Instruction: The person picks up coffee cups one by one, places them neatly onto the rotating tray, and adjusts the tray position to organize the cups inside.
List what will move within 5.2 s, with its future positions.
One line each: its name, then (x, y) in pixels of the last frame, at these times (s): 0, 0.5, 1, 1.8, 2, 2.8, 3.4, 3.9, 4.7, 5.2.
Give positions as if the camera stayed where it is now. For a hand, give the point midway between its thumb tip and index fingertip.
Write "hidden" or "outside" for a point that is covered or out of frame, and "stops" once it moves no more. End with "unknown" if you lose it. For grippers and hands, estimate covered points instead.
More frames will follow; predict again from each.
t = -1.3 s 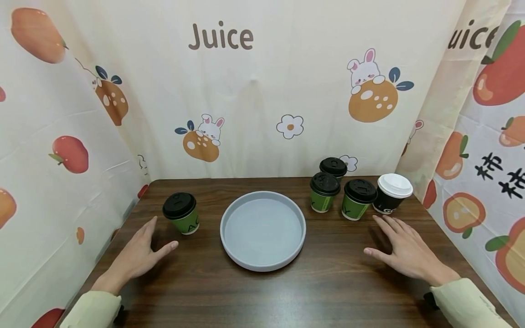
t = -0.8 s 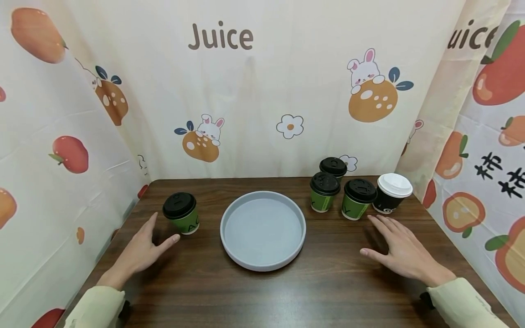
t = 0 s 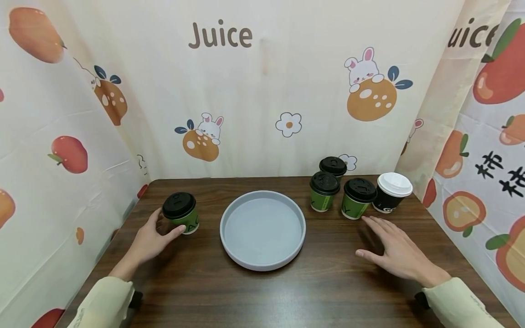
green coffee cup with black lid: (182, 213) (182, 213) (181, 213) (181, 213) (181, 213) (184, 212) (191, 208) (198, 206) (211, 207) (217, 209)
left hand: (171, 217) (172, 215) (175, 214) (180, 214) (181, 214) (183, 212) (191, 209) (200, 209) (214, 211) (220, 213)
right hand: (362, 236) (357, 237) (351, 238) (349, 239) unknown

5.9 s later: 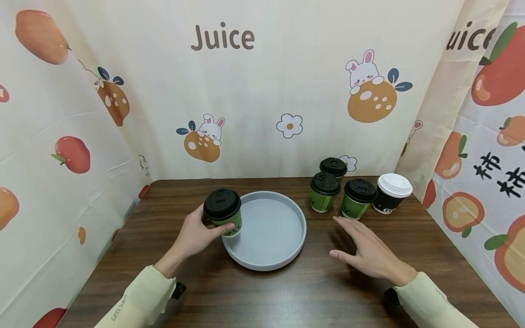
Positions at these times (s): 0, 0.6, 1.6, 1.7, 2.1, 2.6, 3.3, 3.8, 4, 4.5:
green coffee cup with black lid: (224, 212) (229, 213) (240, 216) (242, 217) (244, 218) (248, 220) (253, 223) (256, 225) (256, 226) (259, 229)
left hand: (227, 216) (232, 218) (244, 220) (245, 221) (248, 222) (252, 223) (256, 227) (259, 230) (260, 231) (263, 233)
right hand: (334, 236) (329, 235) (325, 231) (324, 231) (321, 230) (319, 223) (316, 220) (313, 218) (312, 217) (309, 215)

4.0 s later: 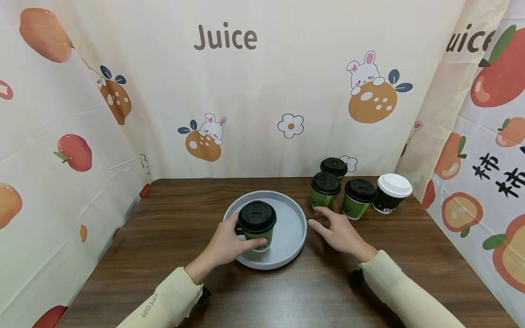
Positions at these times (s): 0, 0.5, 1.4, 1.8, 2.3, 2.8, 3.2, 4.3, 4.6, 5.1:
green coffee cup with black lid: (258, 225) (260, 228) (266, 235) (268, 238) stops
left hand: (261, 229) (265, 231) (271, 239) (272, 241) (272, 243) (272, 244) (272, 244) (263, 244) (254, 241) (237, 226)
right hand: (312, 216) (309, 214) (306, 214) (305, 212) (303, 211) (301, 210) stops

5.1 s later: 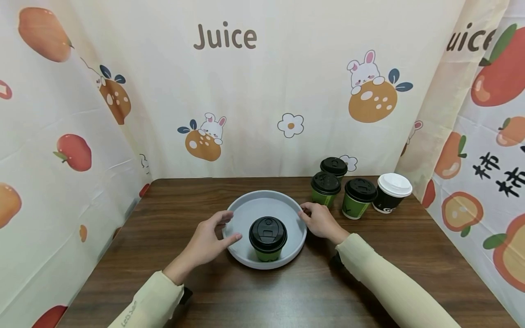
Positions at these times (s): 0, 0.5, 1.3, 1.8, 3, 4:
green coffee cup with black lid: (267, 240) (267, 240) (265, 240) (263, 240) (258, 240) (255, 238)
left hand: (237, 226) (225, 219) (218, 217) (217, 218) (218, 215) (220, 213)
right hand: (298, 212) (299, 212) (300, 215) (301, 217) (303, 222) (305, 226)

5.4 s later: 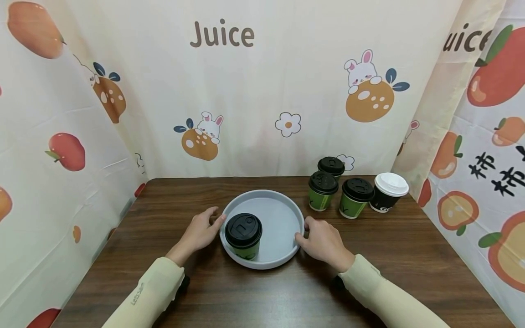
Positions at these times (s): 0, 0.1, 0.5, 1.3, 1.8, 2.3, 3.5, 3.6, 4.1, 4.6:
right hand: (301, 235) (301, 236) (301, 239) (299, 241) (304, 232) (319, 221) (354, 213) (356, 211) (364, 206) (364, 204)

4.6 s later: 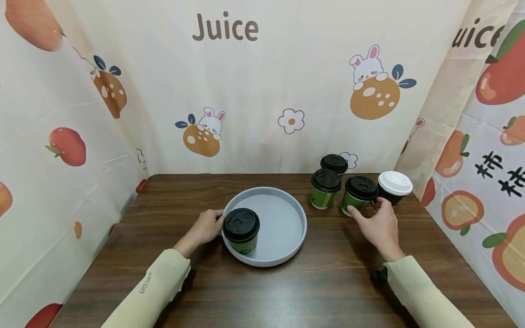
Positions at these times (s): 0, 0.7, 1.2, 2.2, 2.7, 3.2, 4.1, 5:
green coffee cup with black lid: (359, 196) (359, 196) (359, 197) (361, 198) (362, 201) (357, 201) (345, 201) (333, 202)
right hand: (367, 203) (365, 199) (364, 198) (365, 202) (366, 204) (360, 205) (347, 206) (334, 206)

